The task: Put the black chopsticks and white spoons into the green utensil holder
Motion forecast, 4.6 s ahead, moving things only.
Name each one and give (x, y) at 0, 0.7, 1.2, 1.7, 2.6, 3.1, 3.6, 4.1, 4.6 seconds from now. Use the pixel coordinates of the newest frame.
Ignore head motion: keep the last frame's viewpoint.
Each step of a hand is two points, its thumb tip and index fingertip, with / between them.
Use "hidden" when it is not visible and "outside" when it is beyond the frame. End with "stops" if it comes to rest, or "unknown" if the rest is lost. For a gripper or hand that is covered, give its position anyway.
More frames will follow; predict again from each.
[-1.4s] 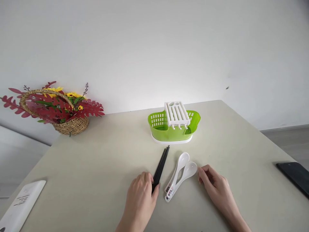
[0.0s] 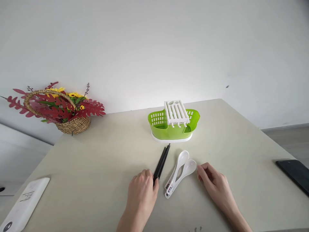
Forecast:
pair of black chopsticks: (162, 162) (162, 162) (160, 159) (180, 174) (193, 194) (191, 197) (191, 195) (193, 198) (200, 195)
left hand: (152, 179)/(152, 183) (152, 176)/(152, 182) (150, 174)/(151, 180) (165, 195)/(167, 206) (172, 210)/(175, 225) (170, 212)/(172, 226) unknown
right hand: (198, 167)/(202, 179) (198, 168)/(201, 179) (198, 168)/(202, 179) (198, 180)/(199, 188) (198, 181)/(189, 190) (202, 179)/(192, 189) (203, 179)/(194, 192) (206, 180)/(199, 191) (232, 175)/(225, 183)

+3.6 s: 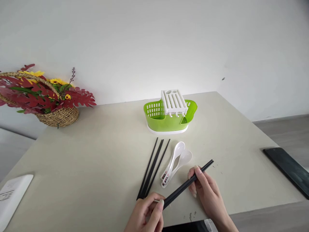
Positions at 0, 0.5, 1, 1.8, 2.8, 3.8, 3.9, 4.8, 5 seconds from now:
pair of black chopsticks: (186, 184) (189, 187) (196, 182) (158, 90) (156, 100) (150, 103) stops
pair of black chopsticks: (152, 169) (152, 169) (152, 169) (152, 169) (152, 169) (152, 169) (152, 169) (147, 179) (148, 179)
right hand: (198, 168)/(189, 180) (202, 169)/(193, 179) (229, 162)/(221, 171) (162, 71)/(175, 83) (152, 85)/(163, 90) (167, 147)/(164, 150) (169, 145)/(166, 149) (161, 147)/(162, 152) (158, 149)/(160, 151)

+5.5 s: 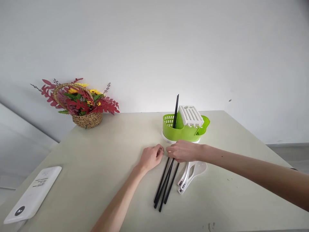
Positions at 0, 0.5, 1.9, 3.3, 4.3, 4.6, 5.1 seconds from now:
pair of black chopsticks: (166, 180) (166, 167) (163, 139) (174, 106) (173, 114) stops
left hand: (163, 150)/(163, 154) (166, 146)/(170, 154) (159, 148)/(168, 150) (152, 138)/(156, 139) (153, 140)/(154, 140) (153, 140)/(153, 140) (157, 142)/(157, 142)
right hand: (175, 156)/(176, 157) (178, 142)/(181, 146) (168, 112)/(171, 124) (184, 79)/(185, 94) (171, 99)/(175, 96) (170, 101)/(169, 93) (184, 158)/(177, 161)

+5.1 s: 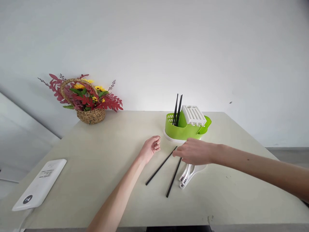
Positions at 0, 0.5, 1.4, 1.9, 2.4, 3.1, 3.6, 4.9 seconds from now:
pair of black chopsticks: (175, 174) (173, 173) (163, 154) (165, 138) (166, 136) (174, 121) (186, 99) (182, 109)
left hand: (160, 138)/(160, 139) (156, 136)/(155, 138) (169, 146)/(172, 154) (166, 141)/(169, 144) (166, 142)/(169, 145) (153, 134)/(161, 131) (151, 132)/(158, 133) (158, 135)/(163, 137)
right hand: (185, 155)/(179, 157) (180, 158)/(173, 154) (178, 137)/(179, 141) (176, 131)/(175, 119) (168, 125)/(173, 131) (186, 97)/(188, 107) (191, 81)/(194, 89) (186, 114)/(184, 114)

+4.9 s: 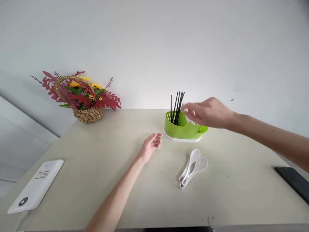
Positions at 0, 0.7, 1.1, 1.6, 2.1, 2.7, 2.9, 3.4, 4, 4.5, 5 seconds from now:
white ceramic spoon: (194, 172) (194, 172) (195, 172) (195, 171) (193, 170) (189, 124) (192, 103) (173, 111) (165, 114) (166, 113) (169, 115)
white ceramic spoon: (190, 164) (190, 164) (190, 164) (190, 164) (190, 164) (189, 164) (190, 165) (194, 172) stops
left hand: (157, 134)/(162, 137) (157, 134)/(161, 136) (157, 134)/(162, 137) (174, 149)/(172, 148) (189, 172)/(188, 163) (187, 164)/(185, 159) (186, 161)/(184, 158) (177, 152)/(177, 152) stops
right hand: (186, 112)/(184, 112) (206, 156)/(203, 155) (202, 164)/(204, 163) (198, 162)/(205, 165) (196, 161)/(201, 165) (203, 114)/(205, 121) (205, 95)/(204, 97) (176, 106)/(179, 109) (168, 113)/(166, 113) (164, 114)/(166, 111) (174, 114)/(172, 115)

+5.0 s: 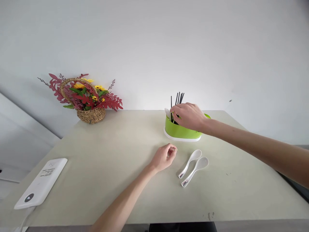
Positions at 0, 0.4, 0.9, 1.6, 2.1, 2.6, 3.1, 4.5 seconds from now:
white ceramic spoon: (189, 162) (189, 162) (188, 161) (183, 168) (183, 169) (182, 172) (174, 149) (183, 105)
left hand: (177, 151)/(177, 152) (177, 151)/(178, 152) (177, 151)/(177, 152) (177, 152)/(178, 154) (177, 152)/(178, 153) (177, 153)/(178, 154) (173, 142)/(176, 151) (162, 134)/(166, 141)
right hand: (174, 114)/(172, 114) (195, 148)/(194, 152) (195, 149)/(191, 146) (187, 146)/(184, 147) (184, 153)/(183, 153) (187, 157)/(184, 157) (185, 134)/(183, 137) (178, 105)/(184, 103)

